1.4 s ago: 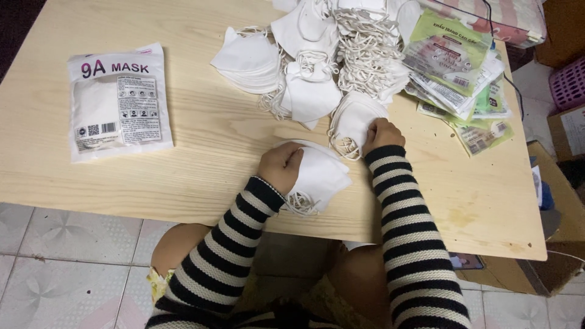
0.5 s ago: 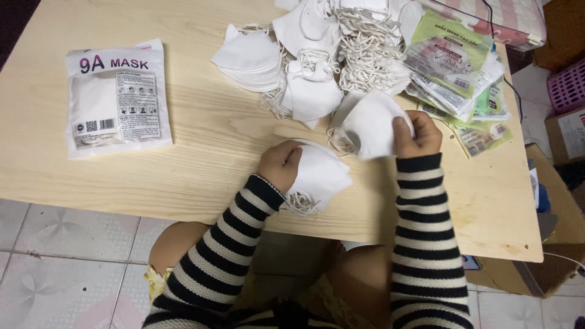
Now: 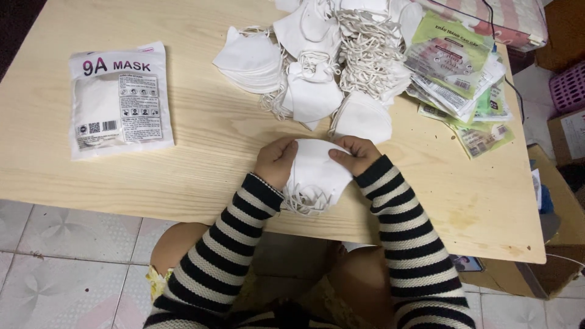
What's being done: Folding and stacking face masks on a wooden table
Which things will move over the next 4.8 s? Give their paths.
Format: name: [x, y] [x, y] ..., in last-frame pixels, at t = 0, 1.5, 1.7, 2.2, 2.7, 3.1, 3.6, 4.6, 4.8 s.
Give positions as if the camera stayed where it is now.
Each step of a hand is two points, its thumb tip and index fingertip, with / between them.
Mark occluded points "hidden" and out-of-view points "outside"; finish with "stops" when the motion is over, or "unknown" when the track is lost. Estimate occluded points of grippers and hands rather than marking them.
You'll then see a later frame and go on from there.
small stack of white face masks: [313, 178] [303, 167] [304, 169] [303, 166] [301, 171] [311, 170] stops
white face mask: hidden [358, 126] [358, 126] [353, 157] [317, 171] hidden hidden hidden hidden
white face mask: hidden hidden hidden hidden [357, 126] [357, 126] [350, 136] hidden hidden
left hand: [296, 139]/[301, 137] [287, 141]/[294, 133] [291, 143]/[296, 136] [290, 140]/[297, 135] [294, 143]/[295, 125] [300, 148]/[304, 137] [297, 146]/[301, 138] stops
right hand: [329, 152]/[331, 153] [363, 131]/[382, 106] [362, 130]/[378, 110] [364, 135]/[372, 128] [320, 150]/[325, 147] [351, 129]/[359, 121] [365, 135]/[372, 128] [369, 127]/[372, 122] [391, 117]/[393, 117]

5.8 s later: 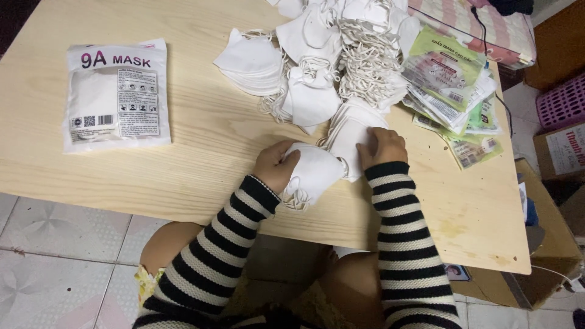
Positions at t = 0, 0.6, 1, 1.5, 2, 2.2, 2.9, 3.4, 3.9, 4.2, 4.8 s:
white face mask: [352, 140] [368, 143] [343, 177] [315, 176] hidden hidden hidden hidden hidden hidden hidden
white face mask: hidden hidden hidden [358, 134] [358, 134] [350, 143] [326, 176] [312, 171] [316, 178] hidden hidden
white face mask: hidden hidden hidden hidden hidden hidden [361, 127] [361, 127] [361, 127] [361, 127] [361, 139]
right hand: [361, 146]/[371, 132] [391, 129]/[400, 129] [344, 155]/[348, 147] [320, 158]/[325, 156] [362, 145]/[375, 133] [365, 140]/[373, 136] [339, 156]/[346, 147] [328, 152]/[334, 145] [322, 160]/[327, 155] [318, 154]/[323, 149] [385, 126]/[388, 126]

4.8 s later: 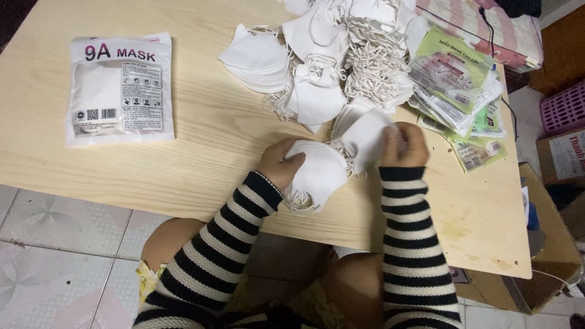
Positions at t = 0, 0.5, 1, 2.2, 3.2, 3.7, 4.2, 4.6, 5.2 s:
white face mask: [367, 139] [321, 176] hidden hidden hidden hidden hidden hidden hidden
white face mask: hidden [362, 130] [362, 130] [321, 177] hidden hidden hidden hidden hidden
white face mask: hidden hidden hidden [367, 129] [356, 138] [353, 153] [323, 170] hidden hidden
left hand: [303, 150]/[305, 138] [302, 144]/[307, 139] [305, 151]/[306, 140] [302, 145]/[304, 140] [298, 156]/[312, 155] [307, 141]/[308, 150] [315, 139]/[308, 151] [296, 148]/[290, 145] [297, 146]/[297, 139]
right hand: [391, 126]/[394, 126] [328, 157]/[331, 155] [356, 138]/[370, 122] [331, 158]/[333, 153] [370, 139]/[379, 133] [361, 145]/[366, 141] [330, 157]/[334, 154] [367, 143]/[380, 131] [365, 146]/[386, 128]

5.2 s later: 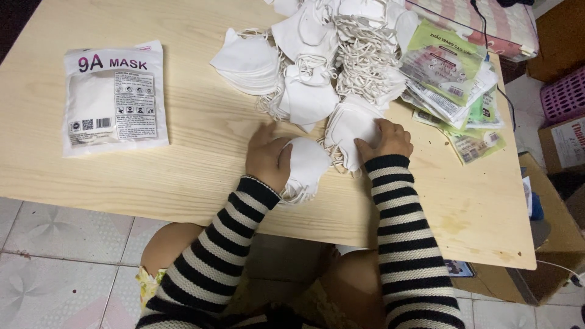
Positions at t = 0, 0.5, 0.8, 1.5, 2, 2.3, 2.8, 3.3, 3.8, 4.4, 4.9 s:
white face mask: [353, 132] [363, 134] [323, 168] hidden hidden hidden hidden hidden hidden hidden hidden
white face mask: hidden hidden [351, 128] [351, 128] [351, 128] [351, 128] [346, 132] [346, 134] [318, 168] hidden hidden
white face mask: hidden hidden hidden hidden hidden hidden hidden hidden [353, 124] [353, 124] [365, 130]
left hand: [289, 146]/[289, 139] [291, 142]/[294, 140] [297, 138]/[303, 139] [297, 141]/[302, 148] [294, 142]/[298, 138] [294, 143]/[297, 141] [293, 145]/[294, 142] [293, 148]/[294, 145] [293, 144]/[294, 145] [295, 142]/[298, 140] [296, 141]/[302, 144]
right hand: [359, 143]/[378, 124] [389, 122]/[398, 120] [339, 146]/[343, 141] [358, 140]/[368, 124] [365, 140]/[372, 129] [371, 135]/[375, 134] [371, 138]/[373, 135] [375, 128]/[377, 130] [337, 152]/[341, 151] [356, 135]/[366, 125] [367, 130]/[370, 128]

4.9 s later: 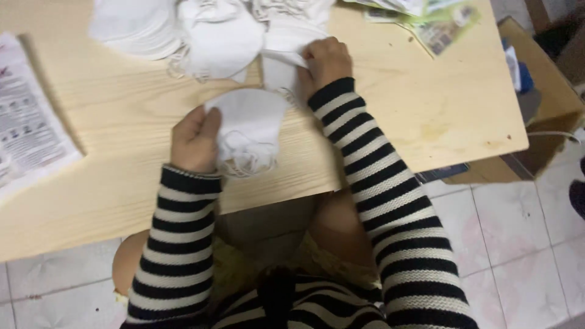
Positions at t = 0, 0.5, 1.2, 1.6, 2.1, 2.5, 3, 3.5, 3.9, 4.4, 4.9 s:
white face mask: [285, 69] [264, 121] hidden hidden hidden hidden hidden hidden hidden hidden hidden
white face mask: hidden [312, 62] [312, 62] [312, 62] [312, 62] [312, 62] [312, 62] [312, 62] [312, 62] [286, 70] [277, 76]
right hand: [304, 64]/[306, 60] [255, 108]/[258, 94] [273, 82]/[275, 70] [291, 83]/[301, 54] [288, 82]/[301, 77] [301, 73]/[301, 75] [291, 82]/[306, 61] [293, 83]/[308, 62] [294, 82]/[309, 63] [313, 70]/[313, 66] [310, 71]/[312, 64]

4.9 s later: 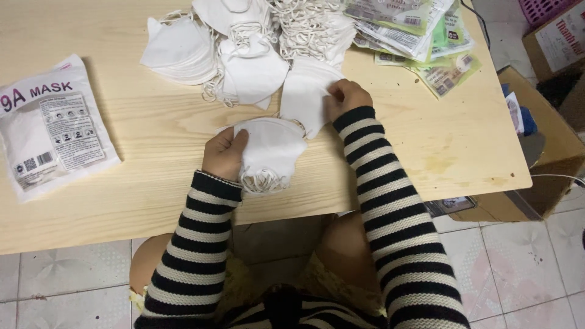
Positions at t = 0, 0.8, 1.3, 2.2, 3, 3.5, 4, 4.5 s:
white face mask: [305, 99] [265, 149] hidden hidden hidden hidden hidden hidden
white face mask: hidden [307, 92] [307, 92] [299, 123] [278, 145] [276, 149] [274, 146] [281, 150]
left hand: [245, 130]/[251, 127] [238, 127]/[251, 130] [245, 129]/[250, 126] [242, 127]/[249, 127] [238, 125]/[248, 125] [237, 126]/[243, 125] [236, 119]/[250, 119] [254, 136]/[253, 121]
right hand: [330, 97]/[332, 92] [293, 124]/[294, 120] [325, 106]/[337, 88] [323, 100]/[326, 90] [296, 119]/[298, 108] [290, 124]/[294, 104] [288, 111]/[291, 103] [302, 100]/[304, 96]

